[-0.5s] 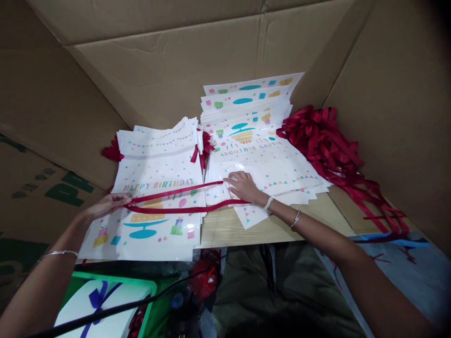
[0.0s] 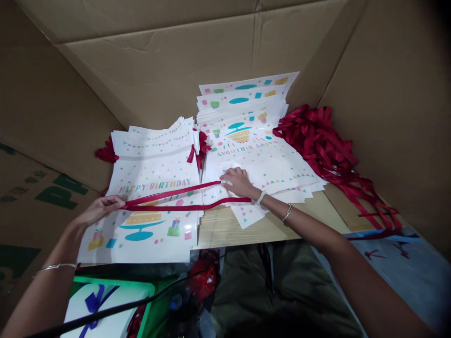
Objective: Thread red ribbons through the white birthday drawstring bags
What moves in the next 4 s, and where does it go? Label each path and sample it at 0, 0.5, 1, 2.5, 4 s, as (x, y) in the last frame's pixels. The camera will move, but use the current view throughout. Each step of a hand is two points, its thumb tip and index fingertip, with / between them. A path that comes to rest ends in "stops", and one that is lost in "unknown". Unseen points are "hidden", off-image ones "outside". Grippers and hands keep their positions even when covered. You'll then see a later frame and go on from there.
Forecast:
red ribbon: (166, 200) (173, 198) (201, 199) (208, 205) (208, 205)
left hand: (125, 204)/(122, 207) (137, 207)/(133, 208) (185, 191)/(181, 194) (216, 180)/(211, 183) (239, 193)/(240, 186)
right hand: (222, 183)/(221, 180) (220, 187)/(219, 180) (219, 186)/(217, 179) (215, 186)/(214, 178) (312, 178)/(298, 176)

